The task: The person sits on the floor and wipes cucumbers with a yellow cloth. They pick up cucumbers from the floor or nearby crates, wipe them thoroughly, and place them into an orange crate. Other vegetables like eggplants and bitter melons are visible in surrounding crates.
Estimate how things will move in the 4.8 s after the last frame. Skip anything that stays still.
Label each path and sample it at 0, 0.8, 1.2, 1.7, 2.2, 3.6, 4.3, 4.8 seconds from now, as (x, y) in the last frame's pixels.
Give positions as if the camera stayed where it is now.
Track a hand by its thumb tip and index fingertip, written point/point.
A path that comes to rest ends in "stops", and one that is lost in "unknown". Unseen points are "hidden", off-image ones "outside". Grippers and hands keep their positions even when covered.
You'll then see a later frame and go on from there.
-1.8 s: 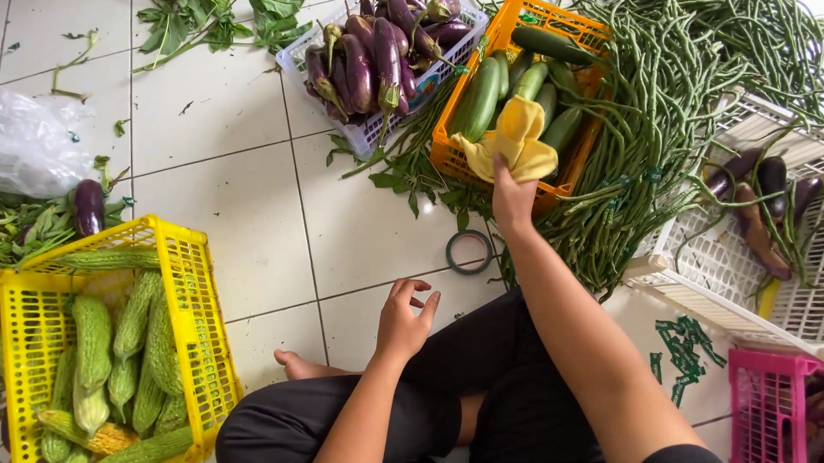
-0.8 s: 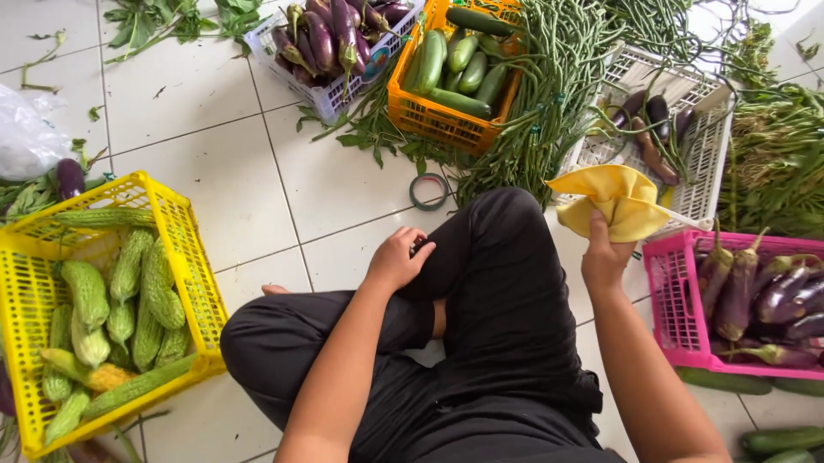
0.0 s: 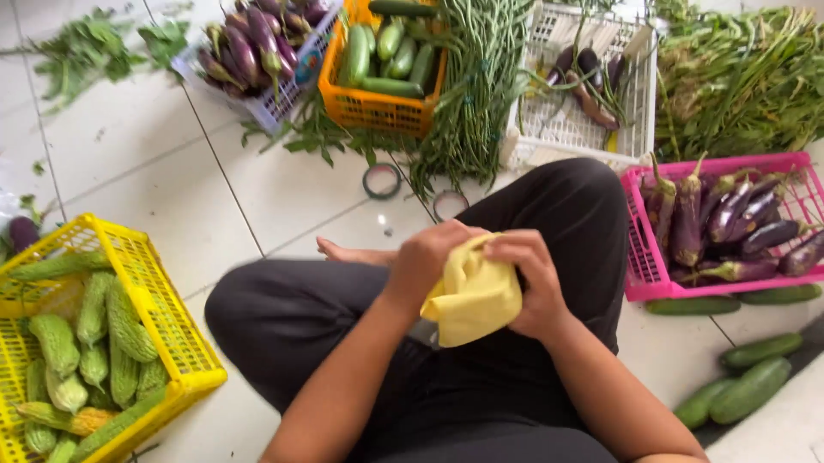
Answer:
yellow cloth: (474, 291) (333, 189) (341, 218) stops
left hand: (481, 252)/(481, 240) (357, 169)/(314, 143) (396, 209)/(384, 199) (401, 220)/(388, 212) (400, 218)/(386, 210) (427, 188)/(423, 181) (467, 152)/(439, 130) (463, 163)/(450, 130)
right hand: (472, 284)/(485, 250) (501, 222)/(501, 217) (500, 211)/(499, 208) (567, 190)/(595, 178) (592, 216)/(602, 235) (586, 206)/(585, 209) (542, 205)/(553, 194) (543, 205)/(551, 195)

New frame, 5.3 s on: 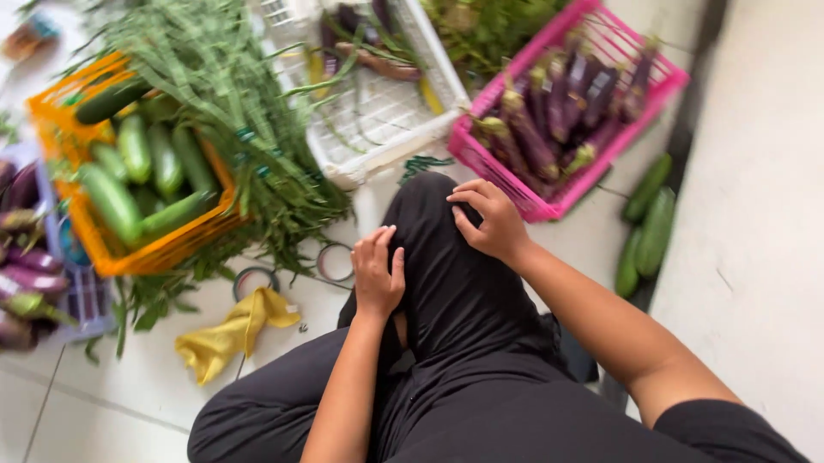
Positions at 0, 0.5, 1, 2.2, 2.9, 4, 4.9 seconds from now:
yellow cloth: (237, 332) (237, 332) (237, 332) (237, 332) (279, 278) (269, 298) (281, 210)
dark green cucumber: (655, 231) (655, 231) (658, 185) (199, 367) (204, 340) (256, 347) (246, 320)
left hand: (401, 249)/(394, 227) (572, 259)/(581, 248) (575, 260)/(573, 257) (187, 350)/(205, 348) (212, 316)/(225, 316) (284, 335)/(273, 309) (277, 328)/(266, 311)
right hand: (453, 209)/(448, 202) (621, 207)/(663, 190) (631, 205)/(675, 177) (290, 369)/(267, 353) (247, 270)/(249, 277) (237, 326)/(229, 310) (292, 198)/(285, 196)

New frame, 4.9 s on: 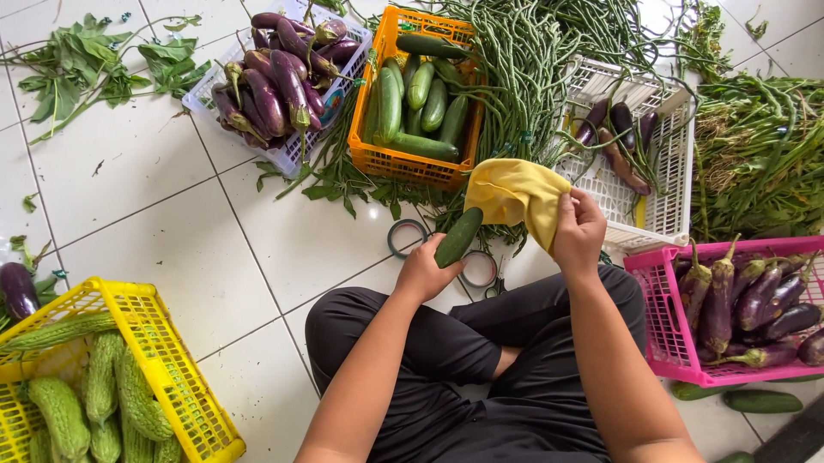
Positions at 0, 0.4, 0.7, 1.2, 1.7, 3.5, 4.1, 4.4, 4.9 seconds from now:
yellow cloth: (518, 194) (502, 194) (484, 251) (651, 204) (479, 260) (823, 154) (568, 152) (446, 246) (456, 239)
dark green cucumber: (457, 238) (456, 238) (456, 238) (455, 238) hidden (465, 245) (464, 247) (463, 253) (460, 263)
right hand: (569, 195)/(562, 189) (455, 283)/(465, 240) (530, 203)/(525, 204) (656, 195)/(670, 190) (528, 266)/(520, 268) outside/(823, 157) (567, 203)/(572, 196) (487, 235)/(487, 230) (483, 225)/(479, 212)

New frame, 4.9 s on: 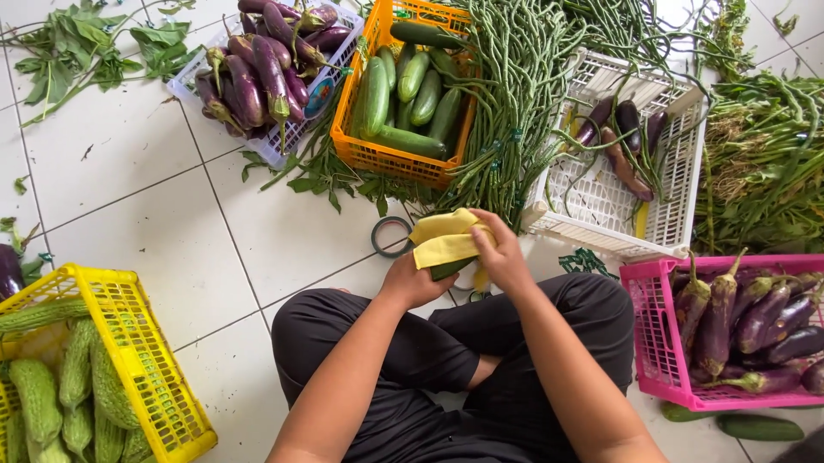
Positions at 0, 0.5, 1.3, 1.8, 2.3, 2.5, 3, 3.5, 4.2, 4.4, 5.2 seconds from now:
yellow cloth: (451, 239) (449, 221) (455, 229) (460, 232) (455, 232) (448, 240) (444, 252) (449, 249) (440, 217) (452, 231) (446, 235)
dark green cucumber: (449, 266) (441, 259) (450, 252) (442, 250) (453, 263) (459, 263) (451, 287) (448, 286) (428, 266) (441, 262) (446, 267)
left hand: (458, 274)/(442, 257) (456, 269)/(440, 261) (461, 262)/(456, 265) (453, 269)/(439, 250) (461, 274)/(455, 273) (463, 283)/(450, 259) (464, 274)/(452, 301) (454, 259)/(447, 291) (424, 225)/(441, 220) (465, 265)/(455, 249) (467, 282)/(445, 264)
right hand: (475, 228)/(472, 213) (499, 212)/(492, 210) (479, 235)/(471, 215) (489, 218)/(475, 222) (488, 232)/(461, 231) (493, 222)/(469, 209) (486, 227)/(476, 248) (484, 227)/(477, 254) (441, 253)/(442, 216) (466, 236)/(469, 211) (464, 232)/(454, 214)

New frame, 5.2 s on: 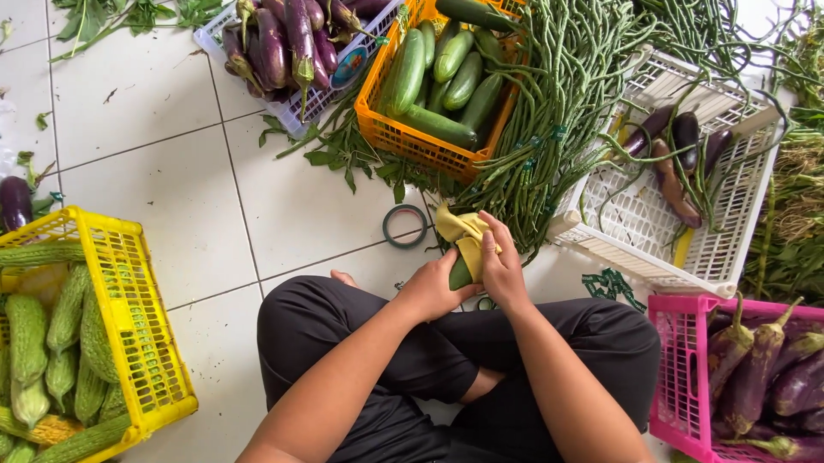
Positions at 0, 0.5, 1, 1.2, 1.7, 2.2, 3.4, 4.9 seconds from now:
yellow cloth: (466, 235) (476, 265) (481, 243) (482, 245) (478, 271) (486, 284) (477, 257) (516, 269)
dark green cucumber: (461, 270) (467, 287) (467, 269) (468, 269) (481, 294) (486, 302) (471, 280) (489, 297)
left hand: (481, 290)/(461, 266) (467, 311)/(471, 283) (475, 290)/(467, 254) (472, 293)/(470, 255) (495, 311)/(494, 274) (493, 322)/(494, 274) (483, 302)/(480, 278) (486, 321)/(470, 325)
right hand: (486, 234)/(478, 213) (489, 242)/(480, 253) (542, 248)/(488, 240) (510, 235)/(508, 224) (523, 236)/(525, 266) (524, 245)/(531, 272) (516, 225)/(509, 240) (540, 254)/(534, 245)

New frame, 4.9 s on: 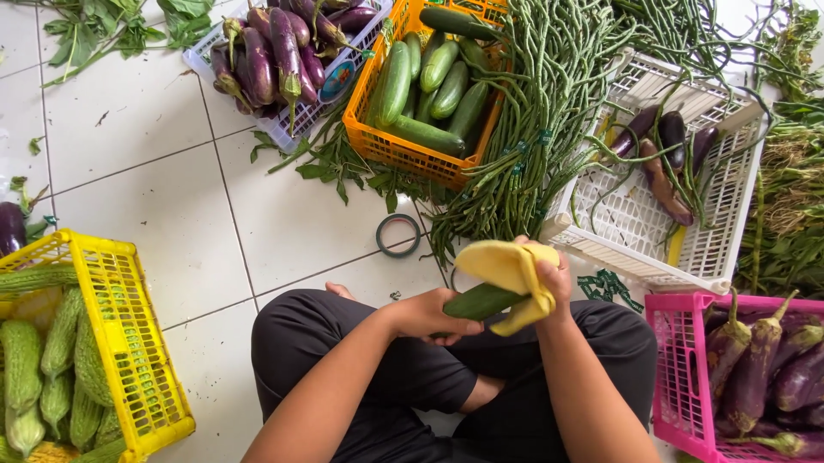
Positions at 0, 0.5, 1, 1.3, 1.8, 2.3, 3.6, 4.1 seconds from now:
yellow cloth: (510, 273) (502, 256) (501, 249) (496, 255) (492, 230) (526, 236) (496, 255) (496, 254)
dark green cucumber: (484, 301) (482, 294) (475, 291) (465, 284) (454, 269) (468, 240) (470, 273) (468, 266)
left hand: (482, 325)/(466, 330) (483, 323)/(468, 321) (481, 320)/(462, 325) (465, 303)/(453, 283) (472, 291)/(459, 282) (474, 274)/(456, 274) (477, 291)/(456, 273) (455, 265)/(453, 252)
right hand: (533, 258)/(527, 249) (537, 233)/(532, 239) (535, 230)/(527, 232) (521, 226)/(517, 232) (491, 238)/(511, 216) (574, 248)/(559, 235) (515, 235)/(513, 228) (521, 224)/(522, 232)

